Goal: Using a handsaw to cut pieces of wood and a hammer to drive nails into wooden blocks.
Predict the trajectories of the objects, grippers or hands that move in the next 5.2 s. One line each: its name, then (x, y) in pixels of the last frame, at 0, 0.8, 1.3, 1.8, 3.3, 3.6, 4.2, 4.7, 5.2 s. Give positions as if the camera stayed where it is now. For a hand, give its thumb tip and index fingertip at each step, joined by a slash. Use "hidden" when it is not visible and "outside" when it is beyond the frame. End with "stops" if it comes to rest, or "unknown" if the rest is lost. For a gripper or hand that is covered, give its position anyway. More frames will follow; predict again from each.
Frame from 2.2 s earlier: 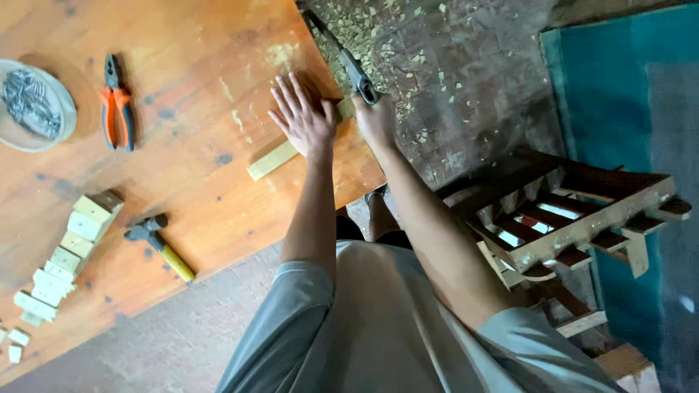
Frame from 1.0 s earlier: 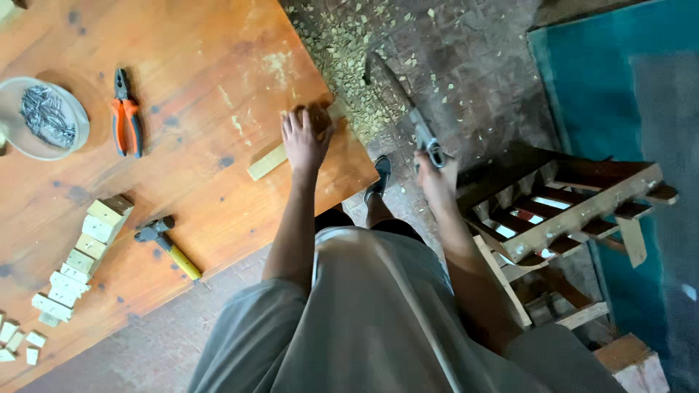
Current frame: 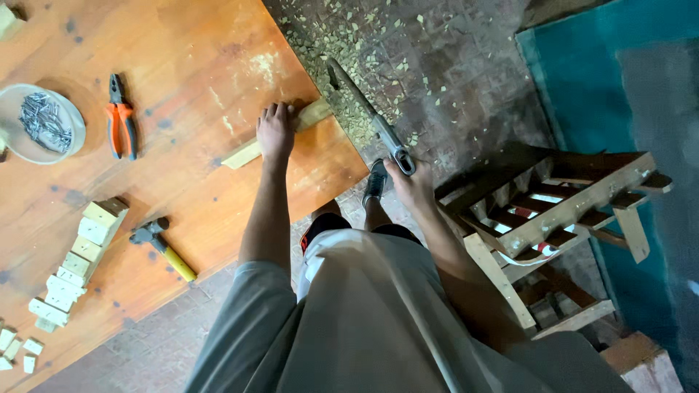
grey-handled hacksaw: (372, 116) (338, 93) (332, 94) (332, 95) (332, 90) stops
left hand: (291, 106)/(286, 114) (292, 88)/(268, 81) (298, 93)/(271, 77) (297, 95)/(272, 76) stops
right hand: (386, 161)/(393, 173) (354, 143)/(363, 162) (350, 147)/(358, 163) (351, 147)/(362, 165) (349, 146)/(359, 141) (349, 145)/(362, 140) (349, 144)/(364, 143) (344, 142)/(357, 141) (345, 146)/(357, 143)

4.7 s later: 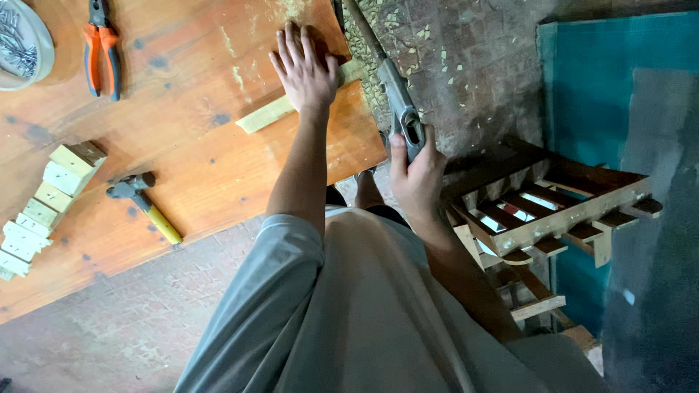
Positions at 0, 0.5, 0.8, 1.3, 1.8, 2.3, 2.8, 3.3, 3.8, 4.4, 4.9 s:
grey-handled hacksaw: (386, 66) (386, 68) (383, 63) (375, 55) (373, 51) (379, 58) (384, 52) (379, 51) (356, 10) (388, 57) (378, 56)
left hand: (329, 58)/(303, 29) (331, 58)/(305, 27) (331, 59)/(305, 27) (329, 60)/(305, 29) (332, 58)/(307, 26) (332, 54)/(322, 65) (330, 60)/(323, 68) stops
right hand: (396, 136)/(406, 136) (395, 141)/(405, 138) (392, 134)/(404, 128) (381, 121)/(395, 120) (380, 114)/(393, 108) (392, 122)/(401, 124) (388, 108)/(389, 147) (380, 107)/(386, 140) (363, 63)/(368, 81) (396, 118)/(410, 129) (384, 119)/(400, 125)

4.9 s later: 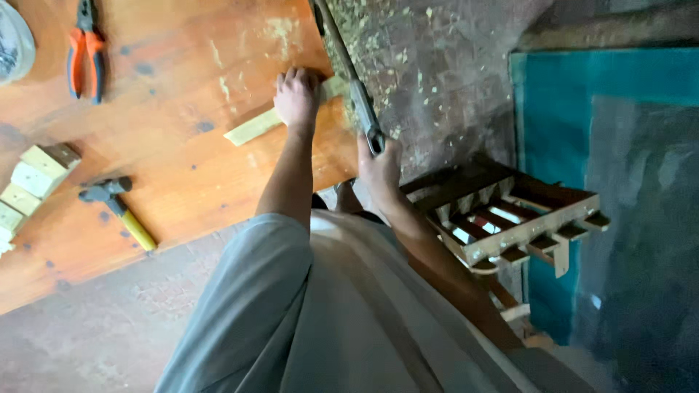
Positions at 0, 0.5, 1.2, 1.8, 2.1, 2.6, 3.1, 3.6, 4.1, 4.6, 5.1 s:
grey-handled hacksaw: (354, 79) (342, 67) (347, 57) (361, 94) (352, 72) (334, 41) (341, 51) (336, 50) (362, 92) (338, 50) (348, 57)
left hand: (309, 80)/(304, 88) (306, 87)/(305, 90) (310, 82)/(311, 81) (320, 81)/(320, 86) (318, 82)/(320, 92) (324, 81)/(318, 86) (328, 82)/(323, 87) (313, 70)/(320, 85) (312, 69)/(318, 81) (315, 73)/(318, 87) (312, 72)/(317, 87)
right hand: (359, 136)/(374, 142) (341, 114)/(353, 130) (348, 94)/(352, 98) (363, 143)/(368, 161) (357, 119)/(368, 129) (345, 84)/(347, 99) (344, 96)/(349, 112) (342, 94)/(348, 115) (364, 145)/(366, 167) (345, 85)/(348, 102) (348, 110)/(352, 120)

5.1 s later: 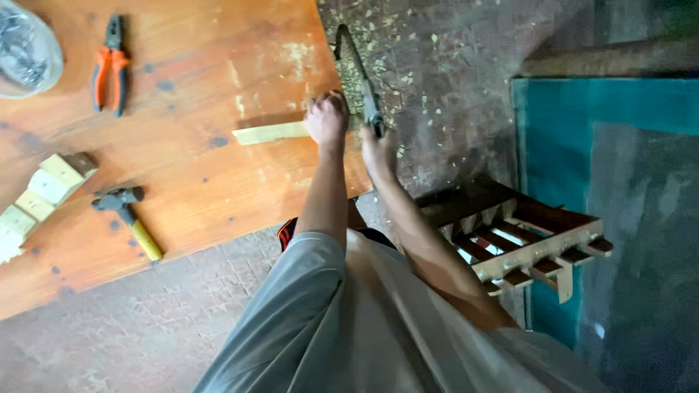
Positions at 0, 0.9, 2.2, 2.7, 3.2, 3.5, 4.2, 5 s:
grey-handled hacksaw: (364, 79) (354, 72) (366, 92) (359, 70) (355, 72) (367, 89) (362, 84) (358, 65)
left hand: (327, 91)/(331, 105) (336, 128)/(334, 119) (335, 129)/(338, 120) (334, 130)/(337, 123) (333, 129)/(337, 121) (337, 128)/(338, 121) (339, 134)/(340, 125) (339, 130)/(342, 120)
right hand: (362, 128)/(364, 138) (357, 117)/(361, 134) (372, 140)/(374, 161) (362, 114)/(363, 127) (358, 124)/(359, 136) (374, 142)/(372, 161) (363, 128)/(366, 140) (365, 106)/(374, 102)

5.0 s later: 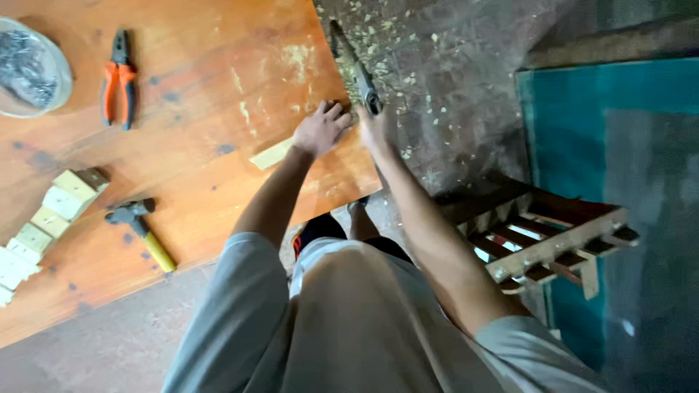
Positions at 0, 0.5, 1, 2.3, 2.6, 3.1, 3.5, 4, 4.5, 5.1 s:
grey-handled hacksaw: (357, 66) (357, 75) (365, 91) (374, 102) (384, 101) (378, 93) (361, 79) (362, 73) (360, 81) (380, 103)
left hand: (342, 133)/(345, 122) (356, 126)/(345, 107) (332, 100)/(327, 107) (332, 110)/(325, 114) stops
right hand: (367, 106)/(376, 102) (359, 120)/(366, 135) (372, 137)/(377, 155) (382, 151)/(393, 162) (394, 149)/(405, 159) (386, 145)/(390, 157) (368, 123)/(378, 125) (368, 117)/(376, 118) (369, 130)/(372, 145) (389, 157)/(395, 156)

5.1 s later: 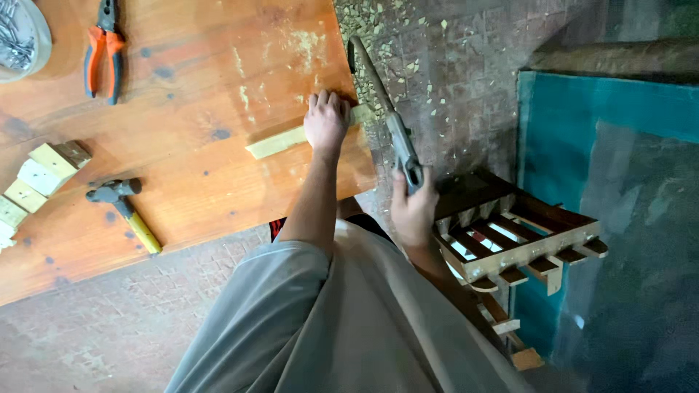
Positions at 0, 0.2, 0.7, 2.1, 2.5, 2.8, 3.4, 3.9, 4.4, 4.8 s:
grey-handled hacksaw: (391, 111) (377, 69) (396, 113) (395, 113) (373, 70) (380, 85) (368, 59) (368, 61) (366, 61) (372, 65)
left hand: (340, 102)/(335, 107) (344, 111)/(338, 113) (343, 102)/(337, 107) (344, 105)/(337, 109) (349, 107)/(341, 110) (353, 113)/(344, 115) (351, 122)/(341, 103) (345, 132)/(338, 96) (332, 94)/(310, 69) (332, 100)/(311, 68)
right hand: (394, 169)/(400, 167) (375, 113)/(380, 126) (401, 160)/(406, 164) (403, 162)/(405, 171) (379, 110)/(379, 119) (379, 126)/(380, 132) (370, 114)/(374, 126) (371, 104)/(373, 111) stops

